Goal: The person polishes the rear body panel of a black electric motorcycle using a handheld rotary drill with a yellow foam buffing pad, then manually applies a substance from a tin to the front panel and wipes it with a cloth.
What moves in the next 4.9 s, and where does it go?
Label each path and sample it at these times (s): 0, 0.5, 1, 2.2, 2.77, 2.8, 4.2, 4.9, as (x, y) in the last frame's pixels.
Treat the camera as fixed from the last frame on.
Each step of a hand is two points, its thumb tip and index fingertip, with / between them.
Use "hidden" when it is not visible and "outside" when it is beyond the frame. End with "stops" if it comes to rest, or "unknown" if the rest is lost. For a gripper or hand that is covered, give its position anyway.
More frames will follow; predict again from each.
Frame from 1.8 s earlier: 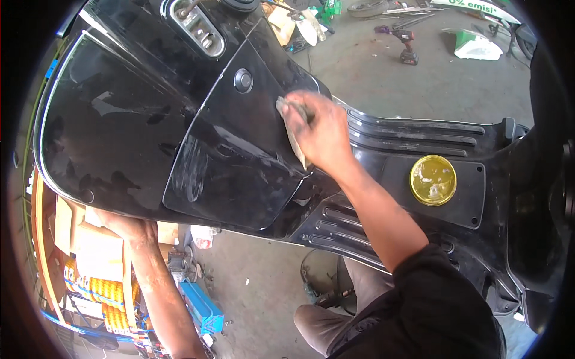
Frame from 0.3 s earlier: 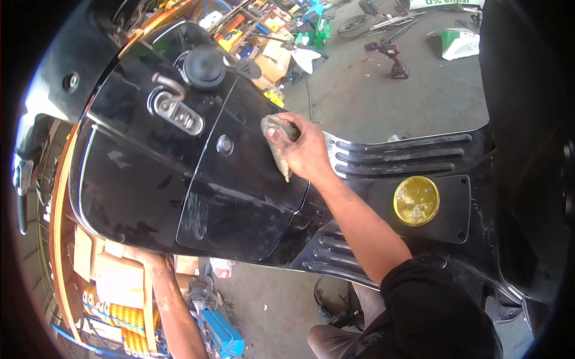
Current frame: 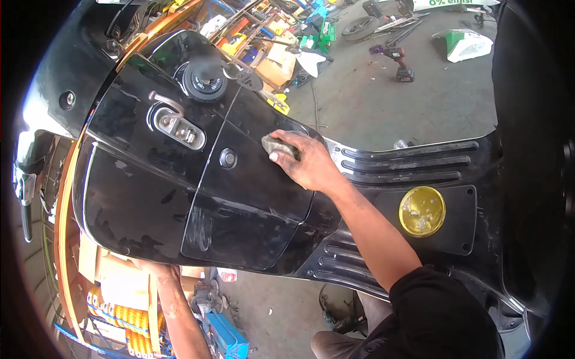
dirty grey-beige wiping cloth pad: (279, 147) (272, 137) (244, 139) (228, 184) (246, 147) (248, 156) (270, 202) (217, 174)
left hand: (128, 240)/(134, 220) (133, 235)/(132, 223) (134, 233)/(134, 221) (129, 237)/(137, 217) (134, 231)/(140, 211) (134, 229)/(139, 209) (138, 229)/(146, 214) (133, 231)/(143, 207)
right hand: (274, 156)/(278, 139) (261, 136)/(260, 132) (241, 141)/(239, 134) (222, 171)/(211, 171) (244, 165)/(242, 145) (244, 164)/(242, 139) (260, 195)/(254, 191) (230, 185)/(216, 184)

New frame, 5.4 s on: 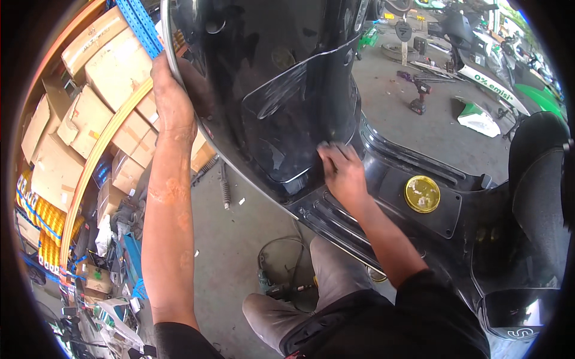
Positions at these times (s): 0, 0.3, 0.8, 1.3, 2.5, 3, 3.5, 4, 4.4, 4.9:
dirty grey-beige wiping cloth pad: (327, 156) (333, 209) (310, 155) (301, 87) (309, 121) (280, 139) (287, 160) (303, 224) (325, 249) (355, 239)
left hand: (162, 57)/(186, 55) (155, 65)/(170, 58) (145, 69)/(164, 61) (153, 69)/(174, 61) (144, 68)/(164, 57) (148, 63)/(171, 53) (142, 68)/(156, 56) (134, 67)/(141, 55) (138, 63)/(147, 51) (153, 116)/(147, 113)
right hand: (324, 154)/(322, 149) (332, 193)/(331, 185) (304, 158)/(325, 132) (298, 87)/(303, 79) (306, 116)/(306, 108) (278, 128)/(281, 120) (271, 176)/(267, 169) (295, 231)/(298, 210) (332, 224)/(311, 224) (369, 225)/(337, 212)

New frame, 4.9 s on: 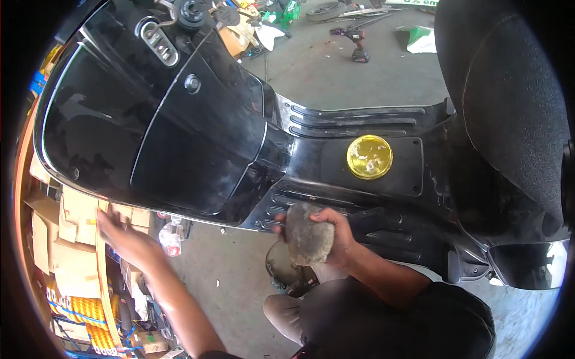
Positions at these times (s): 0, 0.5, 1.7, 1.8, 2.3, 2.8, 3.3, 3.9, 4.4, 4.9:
dirty grey-beige wiping cloth pad: (309, 234) (282, 230) (264, 100) (277, 112) (403, 233) (383, 245) (390, 242) (396, 238) (384, 230) (390, 257)
left hand: (102, 215)/(102, 208) (279, 241)/(264, 225) (55, 163)/(43, 170) (53, 158)/(41, 174) (306, 266)/(303, 262) (344, 246)/(342, 235) (311, 253)/(309, 246) stops
right hand: (316, 216)/(283, 213) (279, 242)/(272, 229) (264, 99)/(267, 91) (276, 104)/(275, 94) (426, 263)/(397, 184) (380, 250)/(384, 237) (379, 235)/(379, 230) (386, 233)/(388, 225) (381, 233)/(381, 228) (390, 243)/(384, 245)

